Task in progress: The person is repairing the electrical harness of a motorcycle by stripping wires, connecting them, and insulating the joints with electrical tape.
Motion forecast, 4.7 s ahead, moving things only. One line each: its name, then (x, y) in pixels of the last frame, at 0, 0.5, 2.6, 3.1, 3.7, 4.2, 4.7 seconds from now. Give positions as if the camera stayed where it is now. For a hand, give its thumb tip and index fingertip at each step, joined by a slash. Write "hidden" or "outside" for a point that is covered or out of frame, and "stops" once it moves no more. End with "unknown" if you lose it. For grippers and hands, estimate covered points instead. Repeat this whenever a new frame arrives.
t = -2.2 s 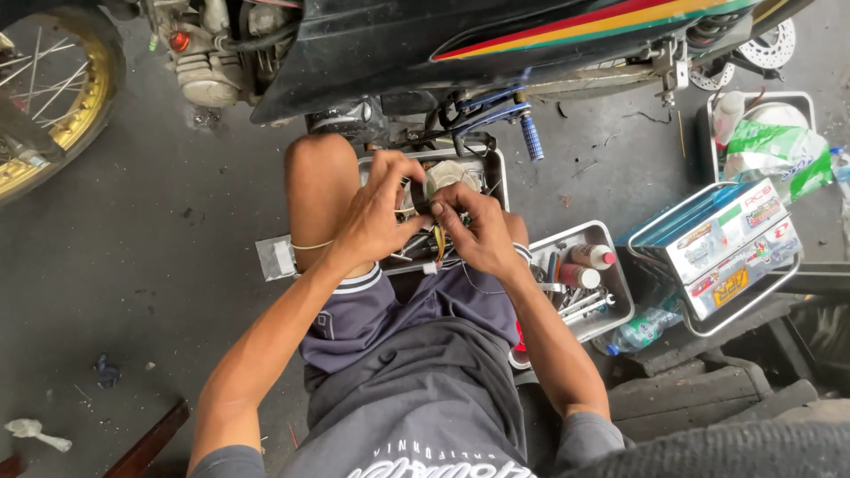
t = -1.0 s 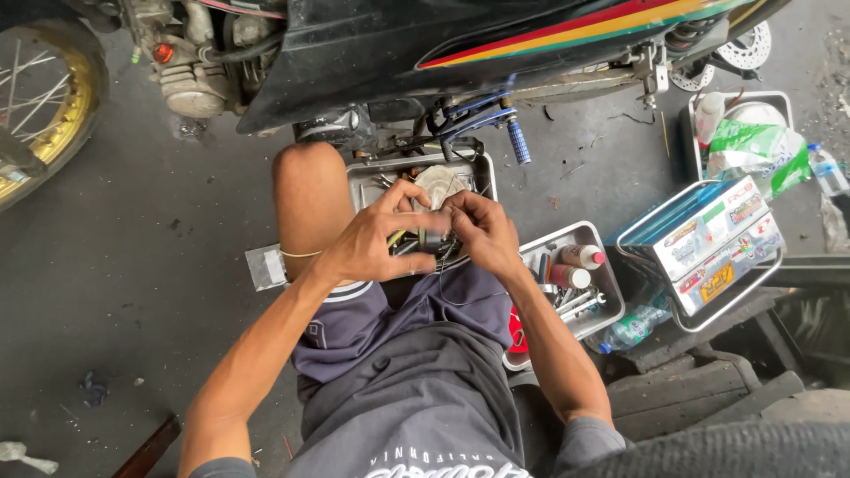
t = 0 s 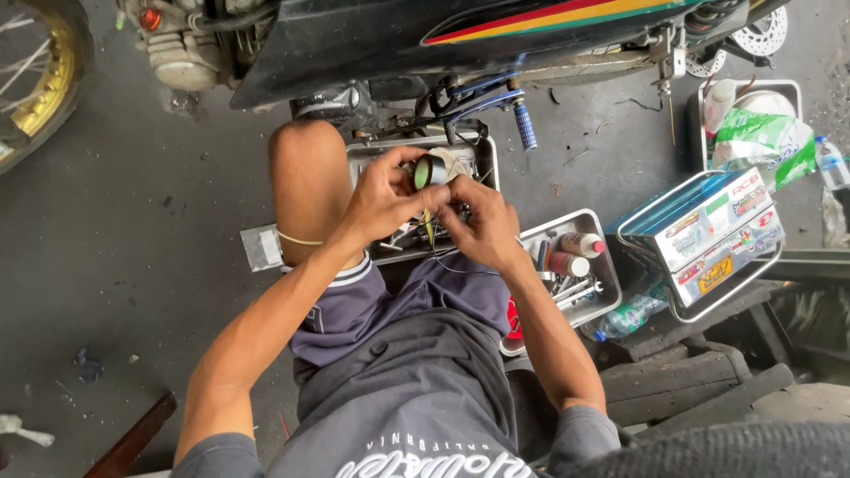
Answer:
black electrical tape roll: (429, 173) (432, 173) (429, 168) (449, 173) (442, 209) (443, 165) (440, 181)
thin yellow and black wire: (428, 202) (411, 189) (292, 218) (424, 187) (424, 203) (444, 193) (453, 205)
left hand: (441, 199)/(428, 150) (422, 187)/(423, 133) (430, 194)/(437, 145) (444, 200)/(423, 177) (444, 225)/(446, 174) (447, 201)/(427, 136) (452, 210)/(444, 150)
right hand: (435, 204)/(436, 200) (445, 191)/(447, 202) (456, 172)/(449, 159) (462, 186)/(458, 201) (461, 195)/(457, 197) stops

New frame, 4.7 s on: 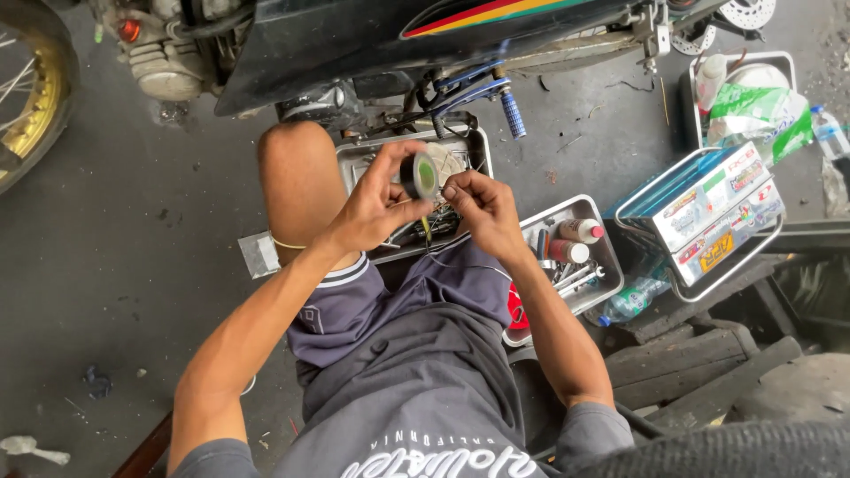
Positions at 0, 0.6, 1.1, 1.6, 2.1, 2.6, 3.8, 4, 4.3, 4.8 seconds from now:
black electrical tape roll: (420, 175) (426, 172) (430, 177) (426, 163) (434, 182) (435, 210) (404, 141) (407, 148) (435, 163) (428, 162)
thin yellow and black wire: (436, 199) (406, 200) (407, 208) (404, 188) (404, 192) (408, 179) (412, 170) (409, 176) (412, 166) (406, 187)
left hand: (434, 204)/(422, 143) (439, 215)/(431, 156) (419, 213)/(409, 200) (443, 181)/(423, 142) (409, 166)/(408, 121) (415, 190)/(407, 177) (413, 171)/(387, 100) (420, 175)/(419, 140) (419, 218)/(403, 197) (442, 228)/(432, 138)
right hand: (447, 187)/(443, 192) (427, 208)/(432, 207) (441, 200)/(436, 214) (432, 195)/(432, 208) (423, 210)/(428, 223) (449, 198)/(432, 187) (440, 171)/(433, 175) (431, 184)/(431, 183) (445, 173)/(446, 177) (431, 190)/(437, 196)

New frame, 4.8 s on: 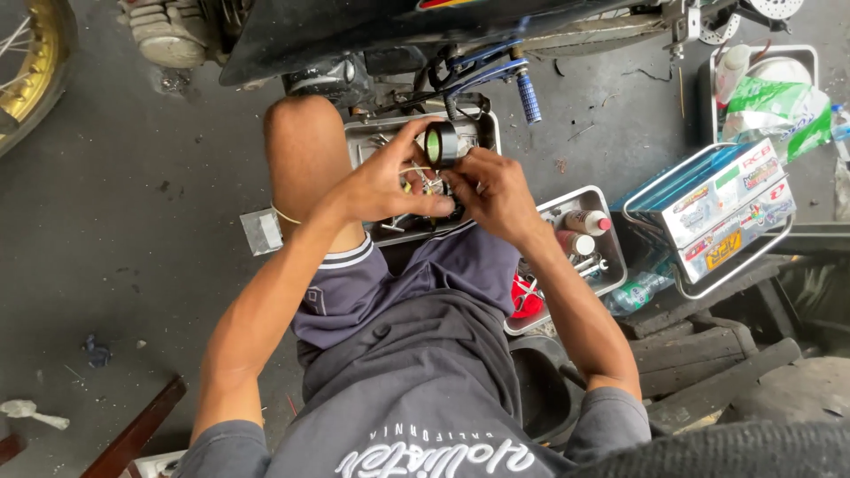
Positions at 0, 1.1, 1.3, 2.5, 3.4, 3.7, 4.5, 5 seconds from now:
black electrical tape roll: (441, 143) (415, 139) (434, 145) (417, 143) (435, 148) (430, 165) (430, 152) (439, 156)
thin yellow and black wire: (417, 169) (438, 159) (415, 169) (405, 172) (405, 162) (416, 170) stops
left hand: (452, 213)/(447, 118) (441, 169)/(431, 117) (434, 207)/(437, 204) (425, 190)/(420, 113) (414, 143)/(415, 96) (403, 191)/(415, 206) (448, 189)/(438, 125) (424, 185)/(423, 173)

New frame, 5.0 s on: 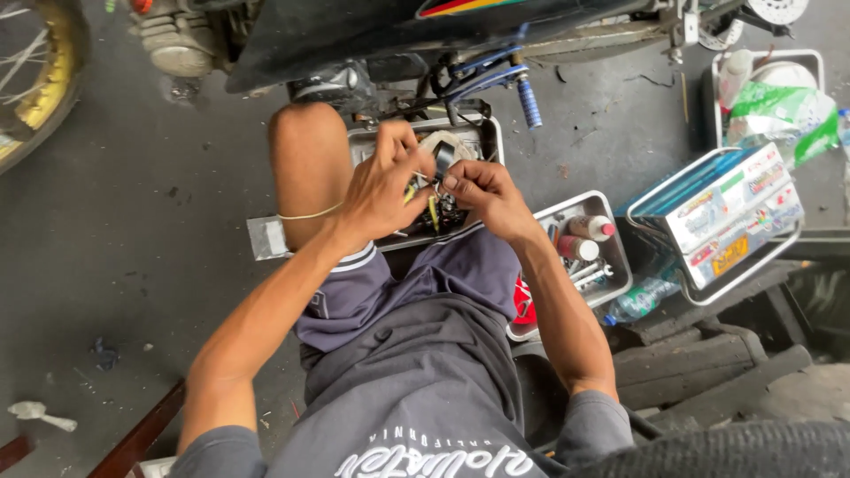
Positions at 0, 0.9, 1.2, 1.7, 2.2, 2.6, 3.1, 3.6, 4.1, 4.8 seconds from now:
black electrical tape roll: (442, 158) (435, 145) (443, 193) (431, 152) (409, 127) (434, 146) (427, 149) (422, 130) (428, 145) (418, 149)
thin yellow and black wire: (422, 177) (417, 178) (422, 172) (411, 172) (432, 157) (411, 158) (418, 172) (436, 160) (404, 168) (412, 175)
left hand: (428, 187)/(426, 175) (427, 187)/(417, 175) (416, 191)/(444, 186) (432, 169)/(414, 96) (431, 141)/(424, 115) (415, 154)/(409, 91) (444, 175)/(438, 108) (440, 147)/(439, 108) (418, 172)/(408, 109) (421, 170)/(424, 127)
right hand: (445, 180)/(449, 197) (444, 173)/(443, 184) (449, 167)/(446, 177) (437, 179)/(439, 191) (445, 161)/(441, 169) (443, 163)/(452, 179) (439, 168)/(440, 177) (446, 161)/(459, 175) (438, 166)/(445, 184) (434, 177)/(434, 175)

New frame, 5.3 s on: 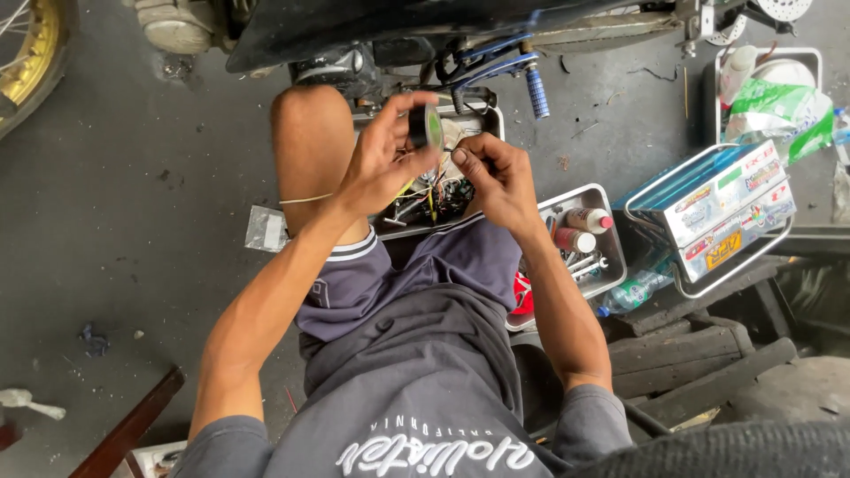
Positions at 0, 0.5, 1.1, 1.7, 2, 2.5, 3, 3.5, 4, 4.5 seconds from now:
black electrical tape roll: (425, 127) (449, 169) (437, 139) (430, 125) (437, 141) (440, 169) (441, 137) (457, 138) (456, 181) (444, 131)
thin yellow and black wire: (444, 150) (421, 160) (426, 160) (450, 151) (418, 152) (414, 152) (425, 158) (445, 161) (430, 158) (425, 158)
left hand: (444, 152)/(435, 97) (430, 165)/(459, 157) (433, 161)/(460, 97) (448, 144)/(450, 110) (443, 162)/(421, 122) (448, 180)/(434, 143) (436, 192)/(449, 117) (450, 199)/(438, 184) (445, 191)/(457, 167) (464, 163)/(455, 106)
right hand: (458, 151)/(454, 159) (458, 155)/(456, 165) (438, 170)/(447, 160) (467, 150)/(464, 161) (456, 154)/(458, 170) (462, 150)/(458, 160) (444, 164)/(449, 164) (468, 161)/(462, 173) (469, 153)/(462, 165) (454, 168)/(458, 164)

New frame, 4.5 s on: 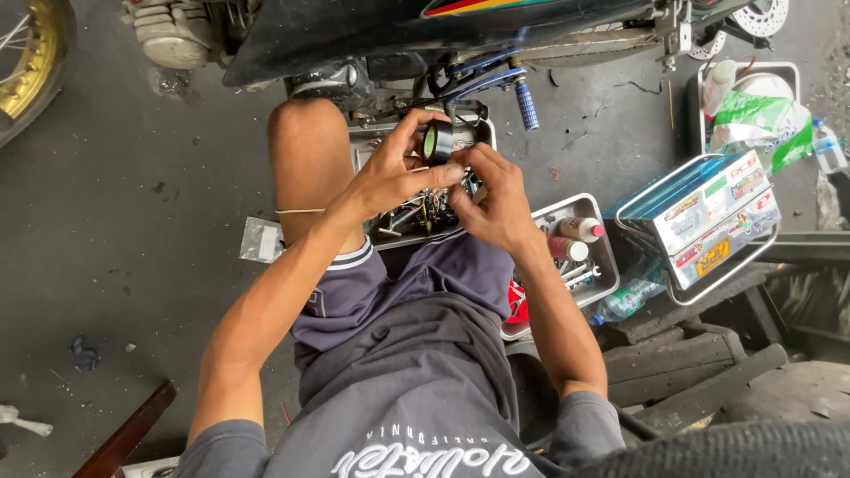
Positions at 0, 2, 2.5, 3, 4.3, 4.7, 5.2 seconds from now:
black electrical tape roll: (437, 142) hidden hidden hidden (417, 156) (411, 154) (433, 163)
thin yellow and black wire: (420, 169) hidden hidden hidden (437, 185) (442, 174) (408, 173)
right hand: (447, 178)/(451, 174) (453, 183)/(447, 173) (444, 180)/(436, 183) (444, 184)/(442, 177) (448, 199)/(449, 195) (459, 187)/(453, 185) (446, 193)/(440, 190)

